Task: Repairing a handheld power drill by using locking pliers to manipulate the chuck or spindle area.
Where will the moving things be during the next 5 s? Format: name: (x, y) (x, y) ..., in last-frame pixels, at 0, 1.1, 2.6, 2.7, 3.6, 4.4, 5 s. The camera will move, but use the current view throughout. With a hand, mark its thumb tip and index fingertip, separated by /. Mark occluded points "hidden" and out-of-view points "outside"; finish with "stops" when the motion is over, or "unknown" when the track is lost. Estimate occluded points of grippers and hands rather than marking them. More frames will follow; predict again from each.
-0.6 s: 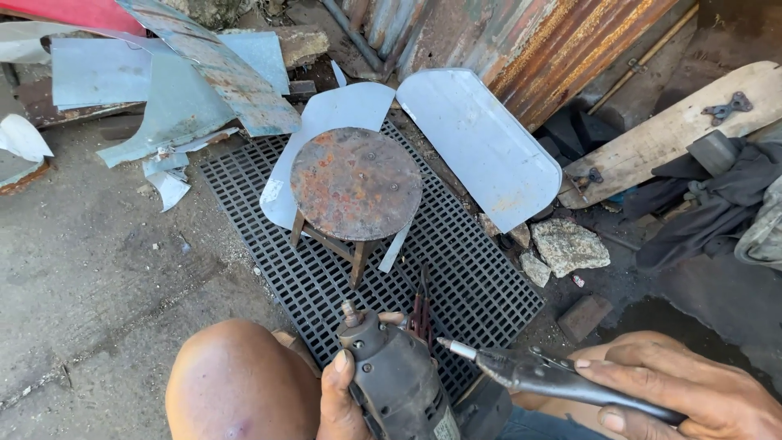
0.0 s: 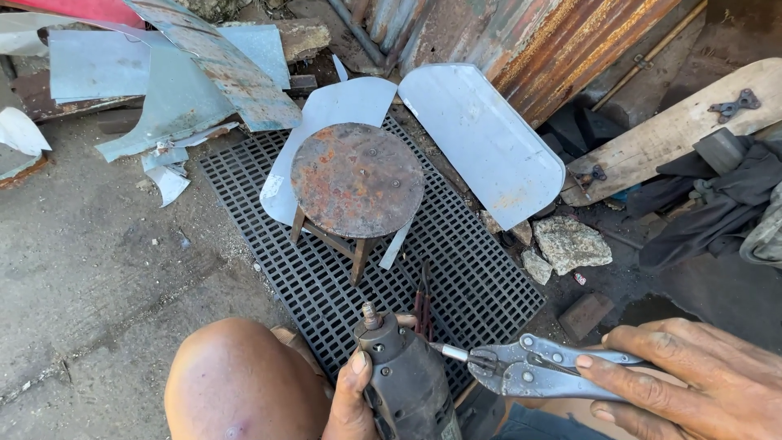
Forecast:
black handheld power drill: (408, 381) (411, 393) (417, 395) (417, 396) (404, 382) (406, 390) (408, 389)
silver locking pliers: (556, 370) (550, 403) (549, 381) (551, 385) (566, 361) (542, 371) (538, 360)
left hand: (362, 345)/(408, 317) (381, 370)/(413, 322) (395, 353)/(413, 321) (397, 359)/(422, 329) (360, 348)/(403, 317) (363, 348)/(409, 322) (379, 350)/(412, 318)
right hand: (625, 422)/(576, 353) (598, 393)/(554, 406) (616, 405)/(555, 384) (609, 416)/(562, 383) (610, 396)/(585, 343) (611, 416)/(568, 355) (601, 410)/(556, 348)

